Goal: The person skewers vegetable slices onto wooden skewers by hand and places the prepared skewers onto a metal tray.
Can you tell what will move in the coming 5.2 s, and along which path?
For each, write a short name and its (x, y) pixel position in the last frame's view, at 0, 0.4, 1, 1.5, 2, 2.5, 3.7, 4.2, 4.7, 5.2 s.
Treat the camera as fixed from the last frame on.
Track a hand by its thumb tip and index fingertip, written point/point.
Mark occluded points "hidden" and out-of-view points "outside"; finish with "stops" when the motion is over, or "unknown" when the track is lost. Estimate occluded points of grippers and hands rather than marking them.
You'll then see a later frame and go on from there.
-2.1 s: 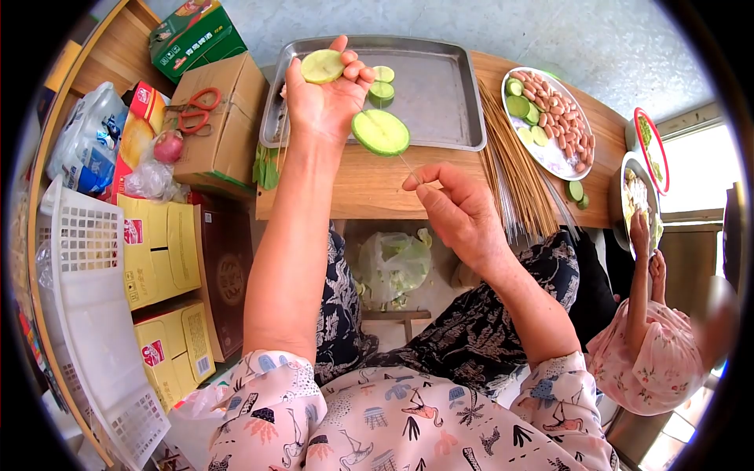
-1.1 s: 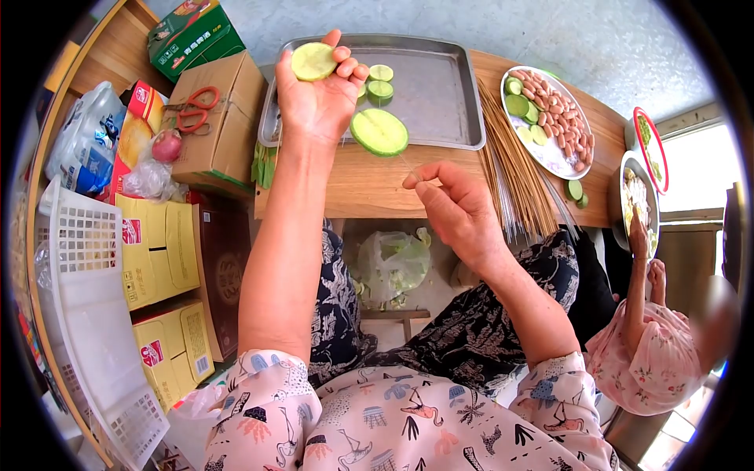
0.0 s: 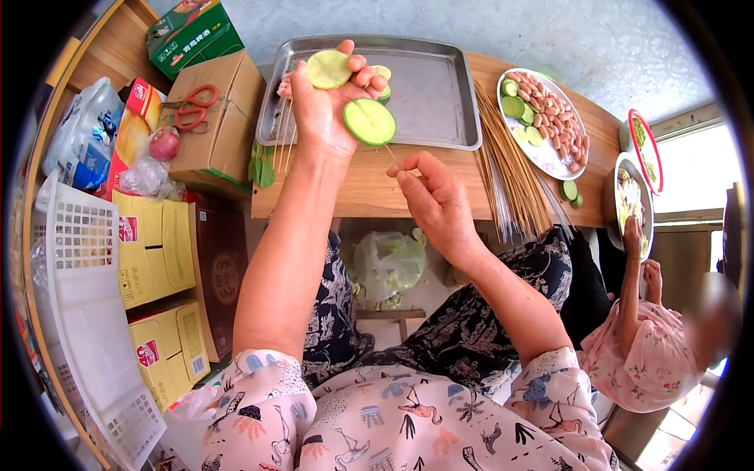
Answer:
large green vegetable slice: (369, 121) (379, 109) (387, 103) (383, 111) (380, 113) (373, 115) hidden (402, 90) (394, 85) (387, 88)
small pale green vegetable slice: (329, 69) (347, 60) (352, 53) (341, 61) (337, 66) (338, 64) (335, 67) (374, 47) (368, 43) (360, 49)
thin skewer: (392, 155) (401, 143) (411, 138) (407, 145) (404, 146) (399, 148) hidden (418, 125) (409, 117) (400, 119)
left hand: (310, 62)/(352, 49) (311, 56)/(366, 55) (325, 54)/(380, 46) (319, 56)/(364, 46) (315, 55)/(355, 50) (313, 58)/(361, 53) (314, 59)/(355, 51) (370, 55)/(404, 64) (389, 65)/(413, 66) (374, 68)/(398, 69)
right hand: (402, 177)/(397, 179) (409, 164)/(407, 162) (419, 154)/(406, 156) (417, 163)/(405, 164) (414, 164)/(402, 166) (408, 165)/(397, 167) unknown

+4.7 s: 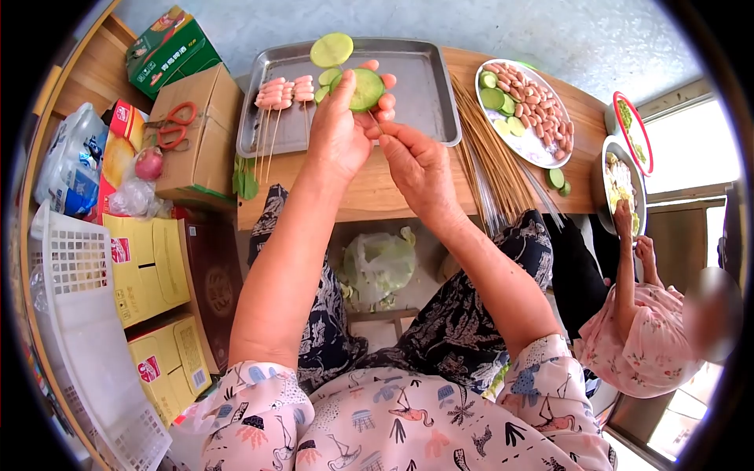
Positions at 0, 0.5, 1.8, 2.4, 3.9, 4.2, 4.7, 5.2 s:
large green vegetable slice: (360, 89) (354, 92) (380, 86) stops
small pale green vegetable slice: (332, 49) (326, 56) (377, 74) stops
thin skewer: (376, 120) (367, 123) (389, 112) (386, 120) stops
left hand: (352, 71)/(377, 69) (338, 75)/(363, 73) (269, 81)/(303, 71) (264, 81)/(300, 68) (314, 68)/(353, 67) (318, 71)/(355, 68) (327, 70)/(359, 69) (334, 70)/(363, 71)
right hand: (384, 142)/(375, 140) (375, 145)/(367, 139) (388, 106)/(390, 110) (420, 115)/(422, 115) (488, 170)/(491, 169) (499, 159)/(499, 162) (514, 128)/(512, 130) (518, 128)/(520, 120)

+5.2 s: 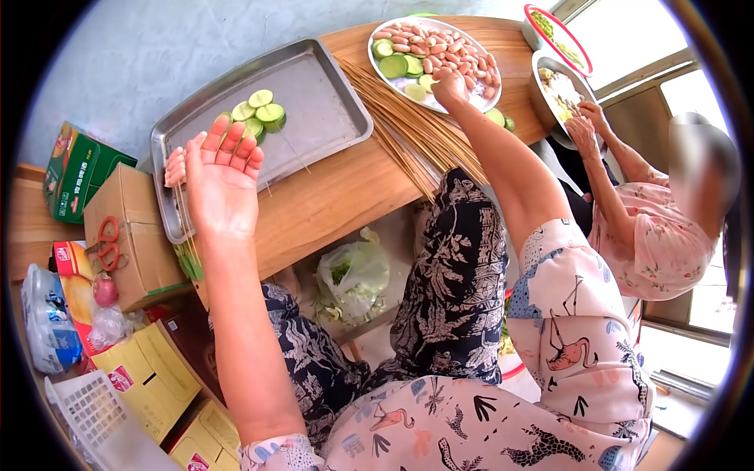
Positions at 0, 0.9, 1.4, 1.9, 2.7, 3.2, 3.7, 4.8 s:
thin skewer: hidden hidden (339, 52) (286, 123) (282, 236) (281, 235) hidden (281, 235)
large pale green vegetable slice: (428, 82) (434, 82) (280, 95) (238, 157) (174, 161) stops
left hand: (195, 140)/(226, 122) (204, 133)/(233, 118) (212, 128)/(263, 106) (182, 157)/(244, 111) (154, 167)/(169, 134) stops
right hand: (434, 85)/(432, 75) (435, 83)/(443, 84) (312, 89)/(323, 102) (261, 149)/(265, 162) (290, 247)/(272, 250) (294, 251)/(276, 254) unknown

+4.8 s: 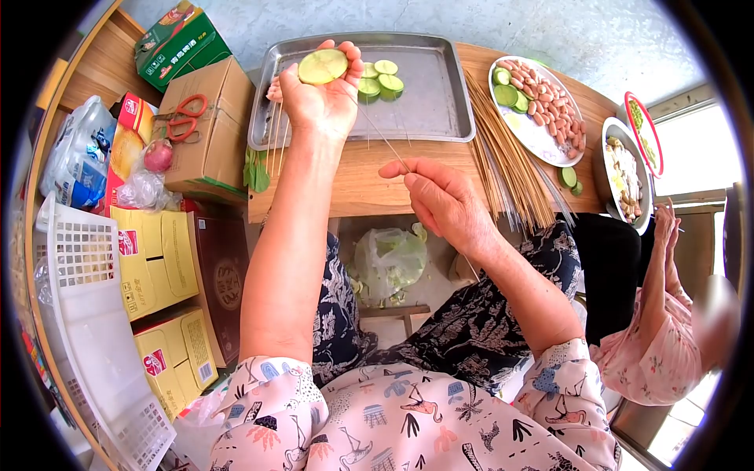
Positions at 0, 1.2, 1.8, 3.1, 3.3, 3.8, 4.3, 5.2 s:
thin skewer: (403, 164) (404, 158) (398, 143) (446, 137) (431, 135) (387, 142) (407, 148) (415, 167)
large pale green vegetable slice: (323, 66) (339, 72) (354, 78) (421, 66) (407, 76) (365, 79) (401, 89) (410, 93)
small pale green vegetable slice: (512, 121) (512, 121) (512, 121) (512, 121) (512, 121) (512, 121) (514, 121) (430, 118)
left hand: (299, 61)/(329, 44) (321, 66)/(356, 48) (327, 67)/(370, 56) (363, 64)/(405, 61) (364, 62)/(409, 68) (344, 63)/(386, 59) (391, 72)/(422, 72) (386, 79)/(423, 76)
right hand: (410, 179)/(388, 180) (407, 165)/(388, 163) (402, 151)/(383, 156) (445, 110)/(429, 109) (427, 117)/(410, 124) (463, 117)/(456, 121) (518, 125)/(520, 124) (447, 118)/(450, 118)

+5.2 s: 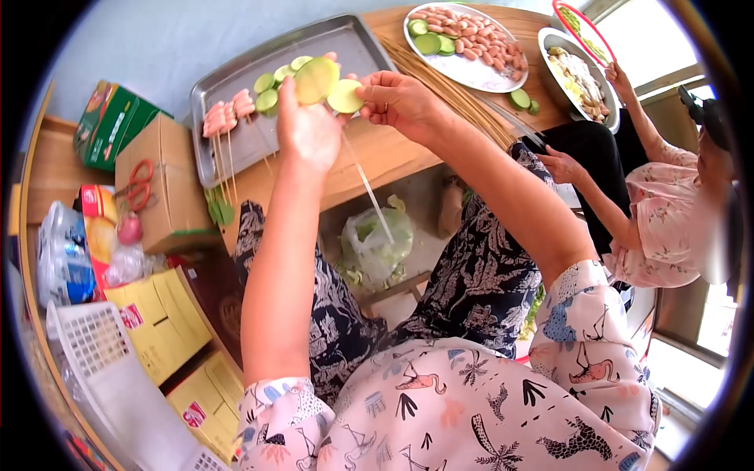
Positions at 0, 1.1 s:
thin skewer: (348, 146) (346, 129)
small pale green vegetable slice: (345, 95) (328, 106)
right hand: (361, 88)/(365, 86) (340, 112)/(350, 107)

